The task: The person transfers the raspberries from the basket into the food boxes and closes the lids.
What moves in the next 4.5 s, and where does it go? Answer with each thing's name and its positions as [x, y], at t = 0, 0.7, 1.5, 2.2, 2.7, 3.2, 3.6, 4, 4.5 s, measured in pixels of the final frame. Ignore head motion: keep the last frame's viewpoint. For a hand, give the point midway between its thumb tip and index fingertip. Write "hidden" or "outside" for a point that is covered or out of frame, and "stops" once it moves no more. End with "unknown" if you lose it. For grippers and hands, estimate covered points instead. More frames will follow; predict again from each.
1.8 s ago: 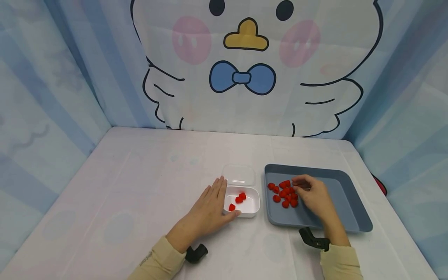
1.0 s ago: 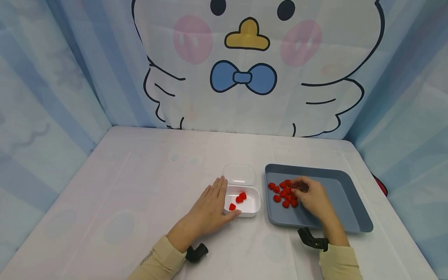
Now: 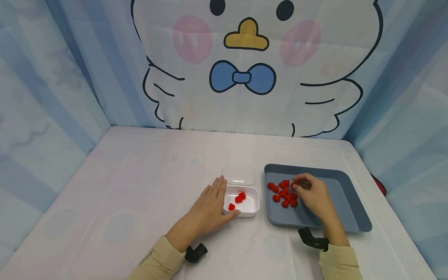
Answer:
red raspberry: [293, 186] [288, 183] [274, 183] [259, 185] [247, 189] [240, 191] [236, 193] [232, 200] [227, 197]
thin toothpick-like pick: [302, 184] [297, 182] [282, 182] [267, 185] [255, 187] [249, 189] [244, 192] [239, 195] [251, 188]
right hand: [294, 181] [289, 179] [275, 179] [259, 183] [247, 188] [241, 190] [236, 193] [235, 195] [246, 188]

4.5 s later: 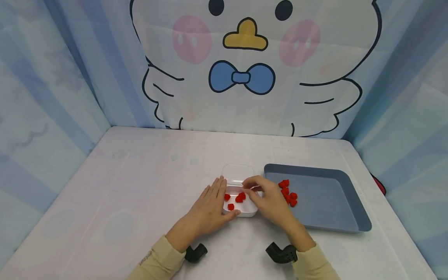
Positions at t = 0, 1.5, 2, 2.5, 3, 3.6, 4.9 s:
thin toothpick-like pick: [251, 188] [295, 179] [297, 181] stops
right hand: [245, 188] [286, 175] [288, 176] [288, 178] [287, 180] [289, 180] [290, 181]

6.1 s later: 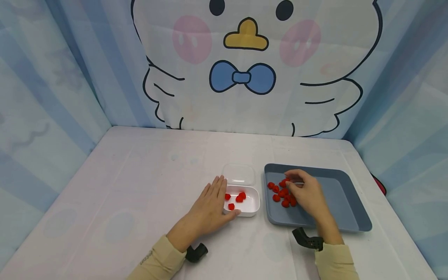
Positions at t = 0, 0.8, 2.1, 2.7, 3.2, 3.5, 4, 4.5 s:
red raspberry: [286, 180] [274, 181] [247, 189] [238, 194] [235, 196] [230, 201] stops
thin toothpick-like pick: [295, 181] [284, 181] [255, 188] [245, 192] [243, 195] [242, 194] [257, 185] [275, 179]
right hand: [287, 178] [276, 176] [248, 187] [238, 193] [236, 194] [237, 193] [250, 184] [266, 177]

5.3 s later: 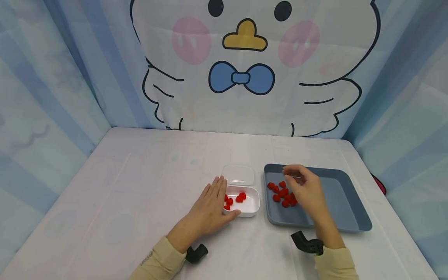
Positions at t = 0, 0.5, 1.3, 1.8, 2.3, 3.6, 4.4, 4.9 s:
red raspberry: [282, 184] [282, 184] [282, 184] [282, 184] [281, 184] [284, 180] [281, 176] [275, 177]
right hand: [285, 171] [294, 171] [289, 178] [286, 179] [283, 180] [286, 176] [282, 174] [276, 174]

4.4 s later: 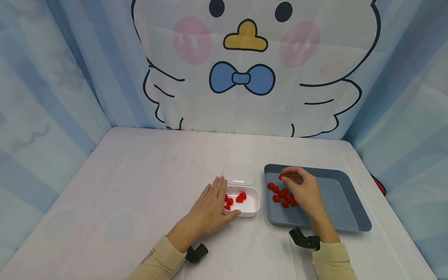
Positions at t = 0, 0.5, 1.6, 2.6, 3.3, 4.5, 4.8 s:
red raspberry: [281, 177] [276, 177] [254, 186] [239, 196] [241, 210] stops
thin toothpick-like pick: [290, 177] [285, 178] [262, 185] [247, 195] [249, 192] [292, 183] [299, 183]
right hand: [283, 174] [277, 174] [254, 183] [239, 195] [241, 192] [283, 178] [290, 179]

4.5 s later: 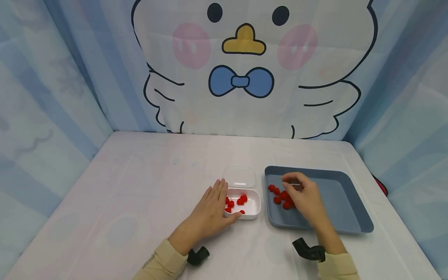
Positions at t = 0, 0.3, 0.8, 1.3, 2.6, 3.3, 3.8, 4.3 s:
red raspberry: [294, 198] [294, 198] [294, 198] [294, 197] [295, 192] [289, 186] [280, 186] [272, 187]
thin toothpick-like pick: [292, 184] [299, 185] [302, 191] [301, 193] [304, 190] [299, 185] [289, 185] [281, 187]
right hand: [283, 180] [290, 181] [294, 186] [293, 192] [296, 187] [292, 181] [282, 182] [274, 182]

